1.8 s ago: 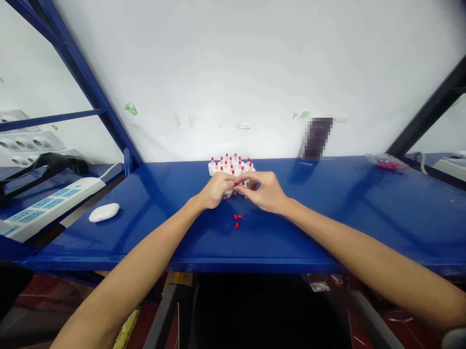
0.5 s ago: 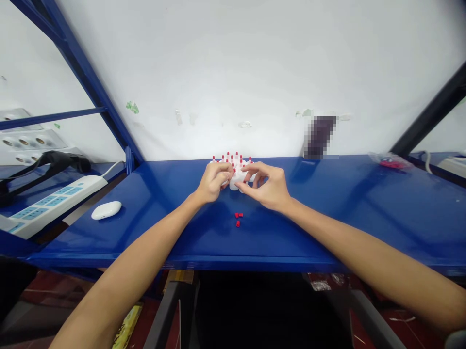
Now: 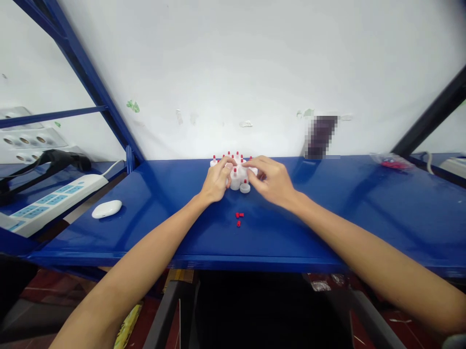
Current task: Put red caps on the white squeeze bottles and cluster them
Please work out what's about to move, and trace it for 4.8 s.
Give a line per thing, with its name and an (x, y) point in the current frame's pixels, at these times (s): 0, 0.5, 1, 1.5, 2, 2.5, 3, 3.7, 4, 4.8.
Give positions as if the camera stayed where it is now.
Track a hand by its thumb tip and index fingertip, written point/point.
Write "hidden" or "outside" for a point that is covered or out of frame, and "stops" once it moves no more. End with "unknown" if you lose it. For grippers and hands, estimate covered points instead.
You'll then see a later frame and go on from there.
small red cap: (242, 214) (242, 214) (242, 214) (242, 214) (242, 214) (241, 214) (236, 175) hidden hidden hidden
left hand: (232, 164)/(237, 168) (231, 165)/(234, 171) (235, 170)/(234, 181) (235, 171)/(233, 183) (235, 171)/(233, 183) (236, 170)/(235, 183) (236, 175)/(244, 170) (237, 176)/(241, 167) (239, 173)/(242, 164) (232, 169)/(234, 173)
right hand: (249, 173)/(239, 170) (250, 178)/(241, 177) (246, 187)/(237, 187) (244, 189)/(235, 191) (247, 189)/(239, 190) (243, 218)/(242, 215) (237, 177)/(239, 176) (232, 182)/(232, 181) (236, 177)/(238, 178) (246, 172)/(247, 173)

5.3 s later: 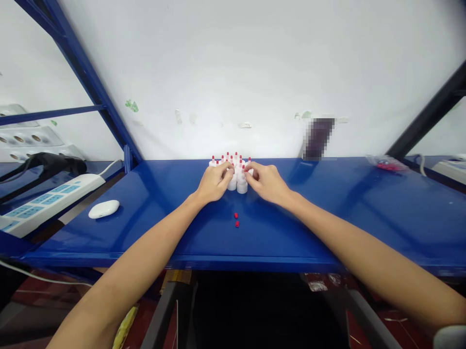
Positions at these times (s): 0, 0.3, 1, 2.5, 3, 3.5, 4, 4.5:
white squeeze bottle: hidden hidden (221, 182) (229, 182) (229, 187) (232, 192) (228, 196) (225, 201)
white squeeze bottle: hidden hidden hidden hidden hidden hidden (220, 169) (229, 183)
small red cap: (237, 224) (237, 224) (237, 224) hidden hidden hidden (242, 180) (238, 173)
left hand: (233, 171)/(235, 176) (232, 170)/(234, 176) (224, 162)/(232, 173) (233, 175)/(236, 177) (235, 167)/(240, 166) (243, 174)/(248, 173) (225, 160)/(229, 163) (232, 165)/(241, 168)
right hand: (247, 175)/(242, 174) (245, 178)/(239, 171) (236, 209)/(233, 212) (232, 215)/(229, 209) (240, 188)/(231, 187) (242, 184)/(241, 187) (244, 187)/(240, 187) (243, 177)/(236, 176)

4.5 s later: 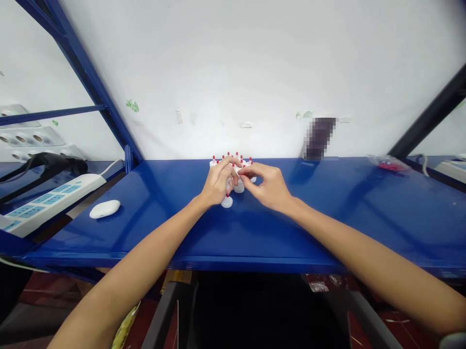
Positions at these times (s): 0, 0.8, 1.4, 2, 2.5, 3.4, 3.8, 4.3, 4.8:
white squeeze bottle: (227, 201) (227, 201) (227, 201) (227, 201) (250, 196) (251, 186) (251, 186) (250, 184) (254, 185)
white squeeze bottle: (229, 183) (230, 181) (227, 181) (228, 190) (243, 177) stops
left hand: (233, 165)/(241, 168) (235, 181)/(241, 159) (224, 171)/(233, 171) (214, 156)/(212, 165) (203, 157)/(195, 168) (210, 161)/(207, 175) (233, 177)/(223, 187) (253, 196)/(247, 204) (246, 196)/(249, 190)
right hand: (244, 177)/(237, 176) (234, 184)/(232, 178) (234, 192)/(230, 186) (226, 188)/(227, 188) (252, 197)/(251, 195) (259, 181)/(255, 184) (260, 182)/(263, 181) (256, 189)/(246, 179) (264, 181)/(261, 180)

